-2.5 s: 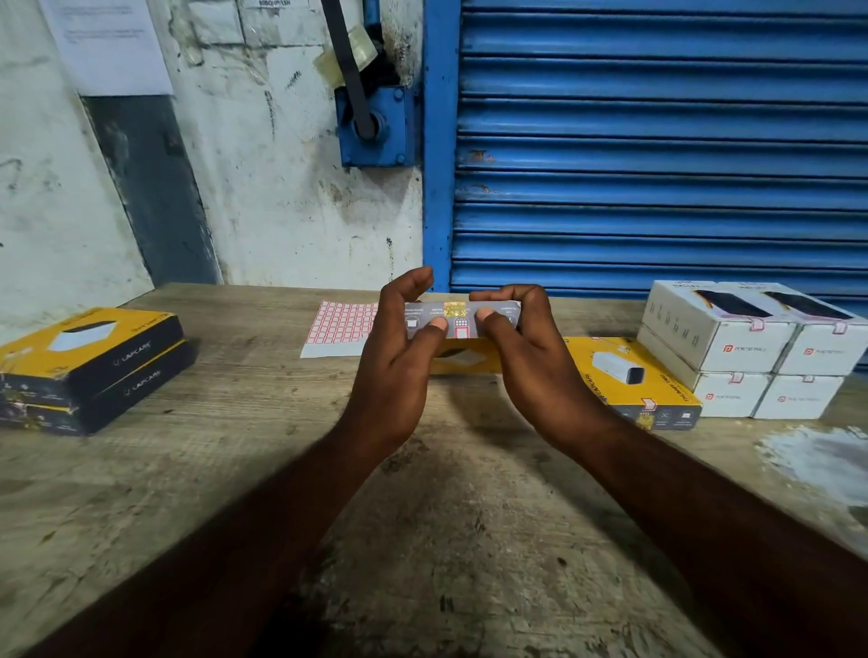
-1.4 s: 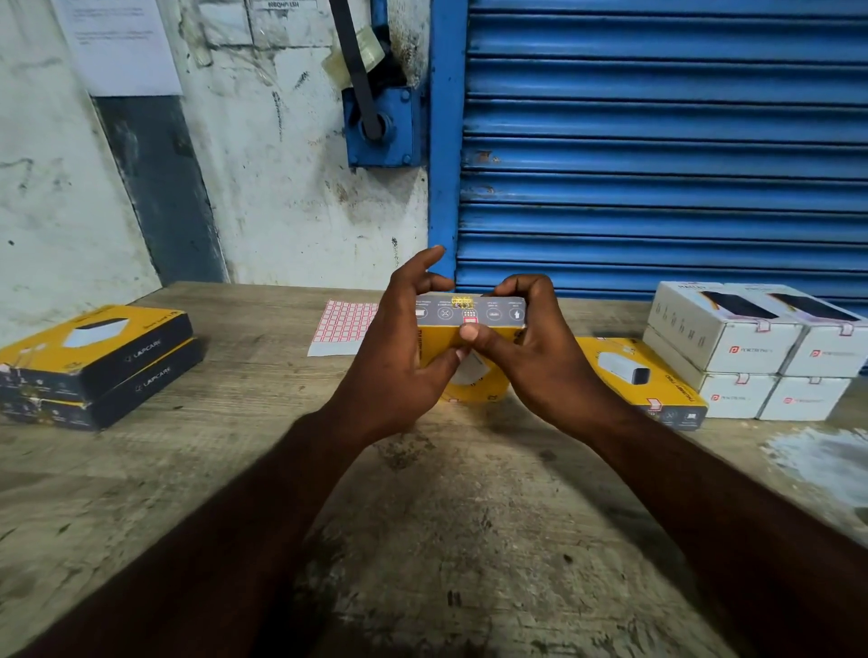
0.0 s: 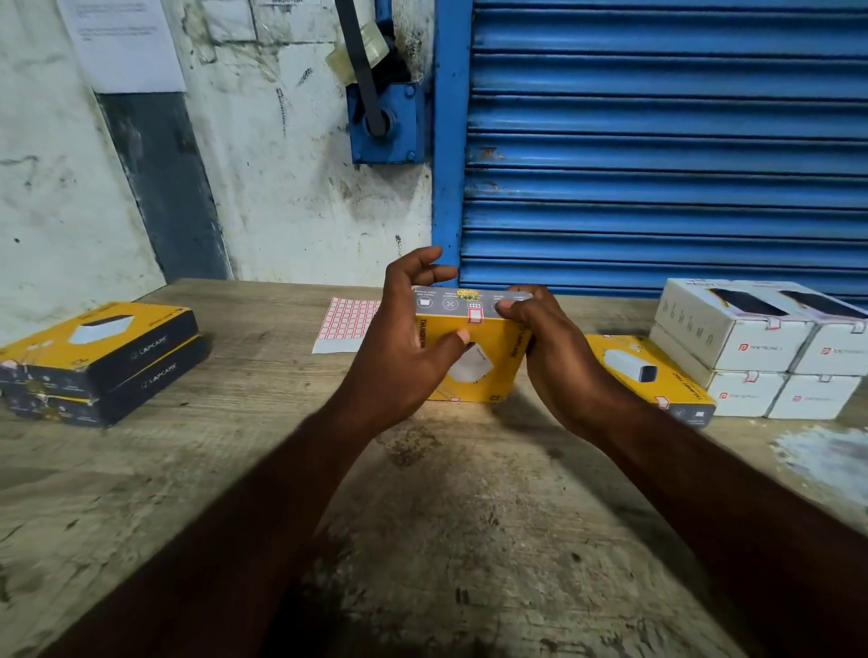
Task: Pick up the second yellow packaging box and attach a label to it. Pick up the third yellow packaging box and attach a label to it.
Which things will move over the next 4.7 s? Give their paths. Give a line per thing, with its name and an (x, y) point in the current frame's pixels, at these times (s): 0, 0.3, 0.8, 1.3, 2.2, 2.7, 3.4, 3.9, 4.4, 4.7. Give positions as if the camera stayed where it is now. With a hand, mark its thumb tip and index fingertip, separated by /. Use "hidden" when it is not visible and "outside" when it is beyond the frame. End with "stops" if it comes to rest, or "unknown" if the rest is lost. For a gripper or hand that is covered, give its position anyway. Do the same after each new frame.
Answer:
yellow packaging box: (471, 345) (461, 341) (470, 334) (484, 340) (562, 352) (608, 359) (627, 356) (636, 356) (619, 354) (619, 354)
left hand: (465, 335)/(436, 256) (454, 342)/(434, 302) (433, 325)/(445, 309) (430, 337)/(454, 327) (516, 341)/(530, 347) (563, 347)/(573, 355) (586, 335)/(587, 349) (601, 335)/(601, 341) (539, 320)/(533, 311) (373, 348)/(376, 334)
right hand: (497, 299)/(493, 300) (490, 317)/(492, 318) (506, 312)/(508, 321) (520, 312)/(512, 336) (592, 323)/(600, 332) (663, 340)/(656, 337) (691, 343)/(664, 332) (692, 343)/(668, 334) (588, 333)/(606, 318) (416, 363)/(442, 348)

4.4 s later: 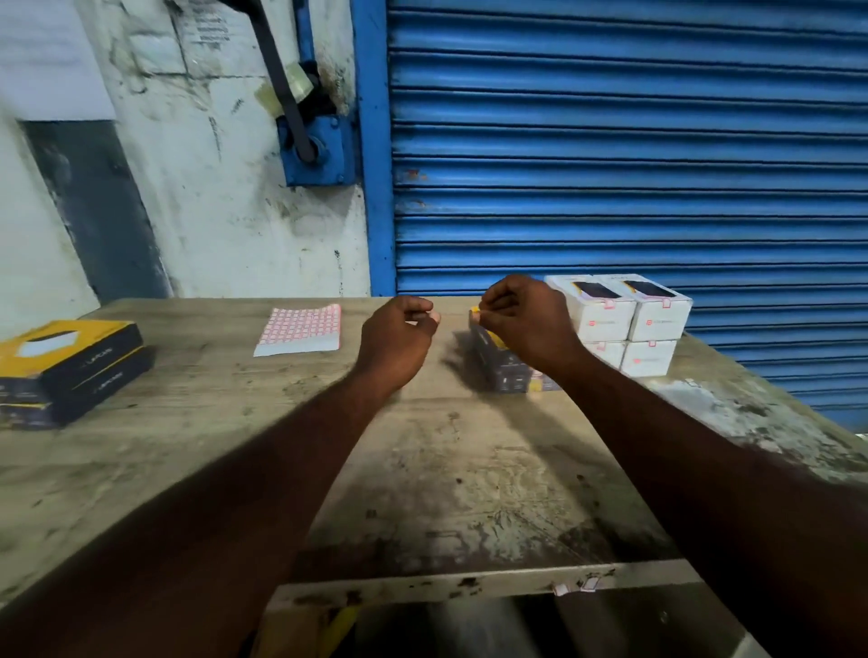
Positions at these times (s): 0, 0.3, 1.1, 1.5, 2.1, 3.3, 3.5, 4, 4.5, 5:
yellow packaging box: (57, 354) (57, 354) (111, 348) (118, 349) (167, 340) (360, 312) (356, 316) (348, 311) (354, 320) (354, 330)
left hand: (434, 310)/(431, 305) (297, 340)/(300, 329) outside outside (39, 377)/(16, 344) (305, 313)/(306, 316) (300, 313)/(301, 319) (303, 316)/(305, 320) (305, 314)/(308, 318) (297, 303)/(303, 318)
right hand: (472, 319)/(485, 306) (333, 349)/(355, 336) (11, 388)/(46, 348) (10, 399)/(47, 348) (80, 374)/(127, 333) (336, 332)/(360, 305) (331, 332)/(357, 306) (335, 338)/(351, 307) (323, 348)/(327, 325) (313, 349)/(307, 319)

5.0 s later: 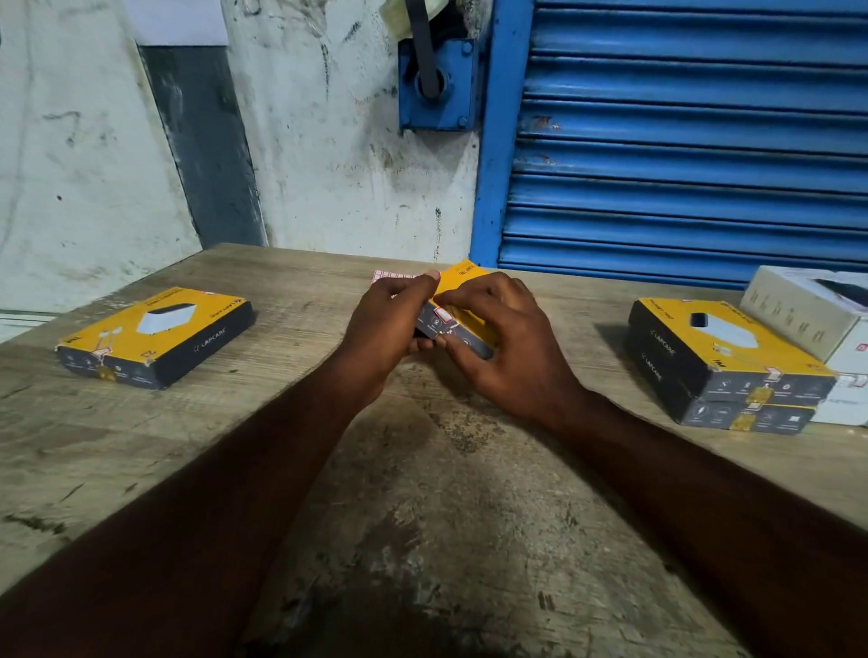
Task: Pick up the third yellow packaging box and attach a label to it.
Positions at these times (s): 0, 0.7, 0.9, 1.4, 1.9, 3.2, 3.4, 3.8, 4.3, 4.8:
left hand: (431, 272)/(434, 291) (423, 257)/(435, 289) (424, 259)/(435, 290) (426, 262)/(430, 289) (428, 262)/(430, 291) (433, 281)/(418, 292) (430, 281)/(418, 291) (430, 282)/(418, 295) (426, 277)/(416, 285) (426, 280)/(428, 296)
right hand: (447, 333)/(444, 294) (457, 328)/(448, 303) (457, 330)/(453, 309) (459, 334)/(457, 300) (456, 335)/(464, 307) (462, 317)/(466, 313) (451, 326)/(463, 313) (459, 324)/(463, 312) (464, 320)/(459, 313) (464, 323)/(456, 319)

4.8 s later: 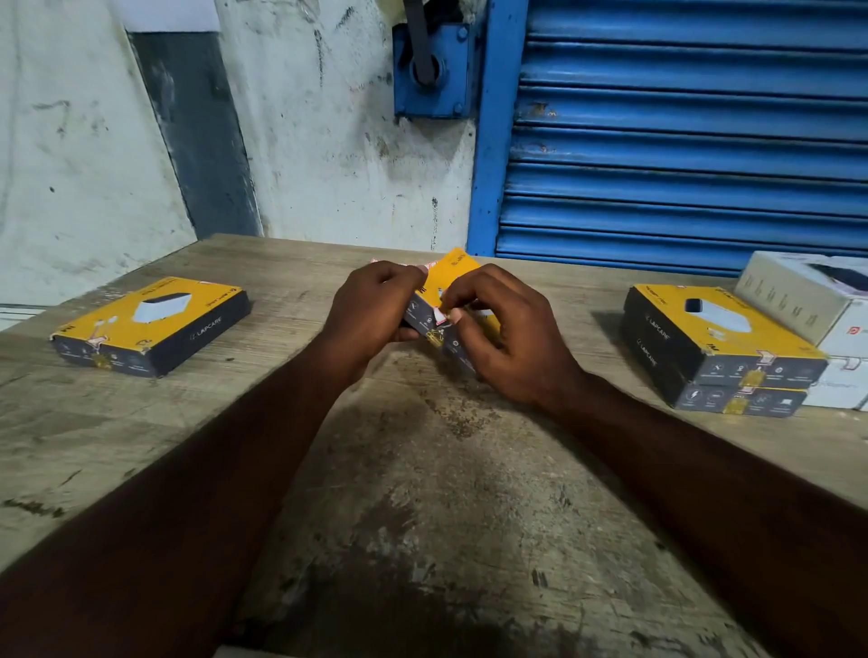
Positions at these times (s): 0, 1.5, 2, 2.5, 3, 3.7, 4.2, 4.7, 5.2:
yellow packaging box: (446, 296) (467, 297) (468, 304) (469, 306) (474, 308) (478, 314) stops
left hand: (421, 267)/(423, 283) (456, 265)/(427, 213) (469, 264)/(431, 202) (467, 269)/(453, 234) (471, 267)/(457, 232) stops
right hand: (459, 309)/(451, 305) (487, 258)/(513, 244) (485, 281)/(515, 249) (492, 281)/(501, 231) (506, 251)/(505, 238) (519, 238)/(508, 236) (507, 245)/(508, 233) (506, 244)/(506, 231) (504, 250)/(505, 246)

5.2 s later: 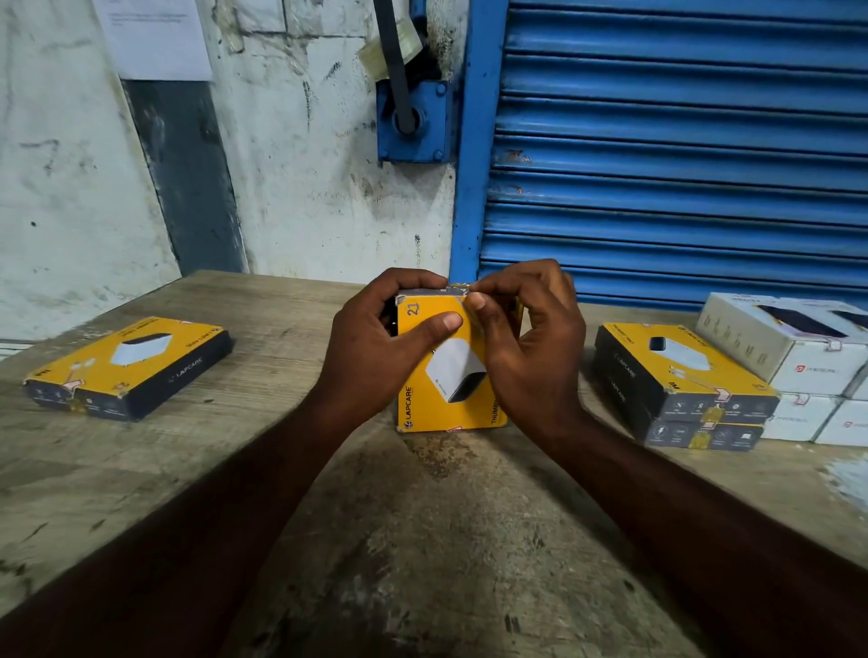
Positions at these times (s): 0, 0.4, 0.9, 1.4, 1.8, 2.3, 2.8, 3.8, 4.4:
right hand: (477, 296)/(477, 293) (480, 295)/(480, 294) (484, 298)/(484, 299) (473, 295)/(472, 283) (477, 292)/(471, 281) (473, 289)/(466, 283) (475, 285)/(477, 274) (472, 287)/(462, 291) (473, 289)/(461, 286)

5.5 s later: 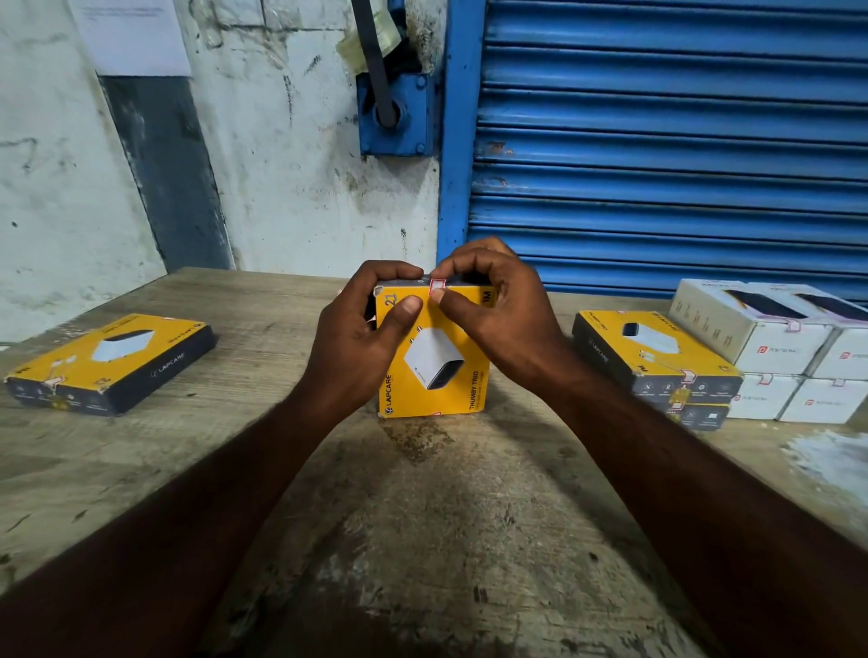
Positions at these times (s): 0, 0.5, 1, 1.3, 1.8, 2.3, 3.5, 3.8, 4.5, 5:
yellow packaging box: (433, 349) (432, 349) (432, 349) (432, 348) (432, 347) (433, 346) (426, 320) (422, 318) (409, 319) (410, 320)
left hand: (413, 293)/(412, 271) (414, 293)/(412, 272) (416, 294)/(411, 272) (414, 294)/(404, 256) (416, 293)/(391, 248) (425, 300)/(383, 243) (407, 287)/(390, 245) (416, 295)/(387, 253) (399, 299)/(383, 269) (368, 278)/(379, 268)
right hand: (434, 286)/(433, 273) (432, 285)/(431, 275) (437, 287)/(425, 265) (428, 287)/(426, 267) (440, 295)/(443, 269) (437, 289)/(450, 262) (434, 292)/(447, 249) (428, 299)/(443, 254) (418, 310)/(433, 262) (404, 305)/(437, 265)

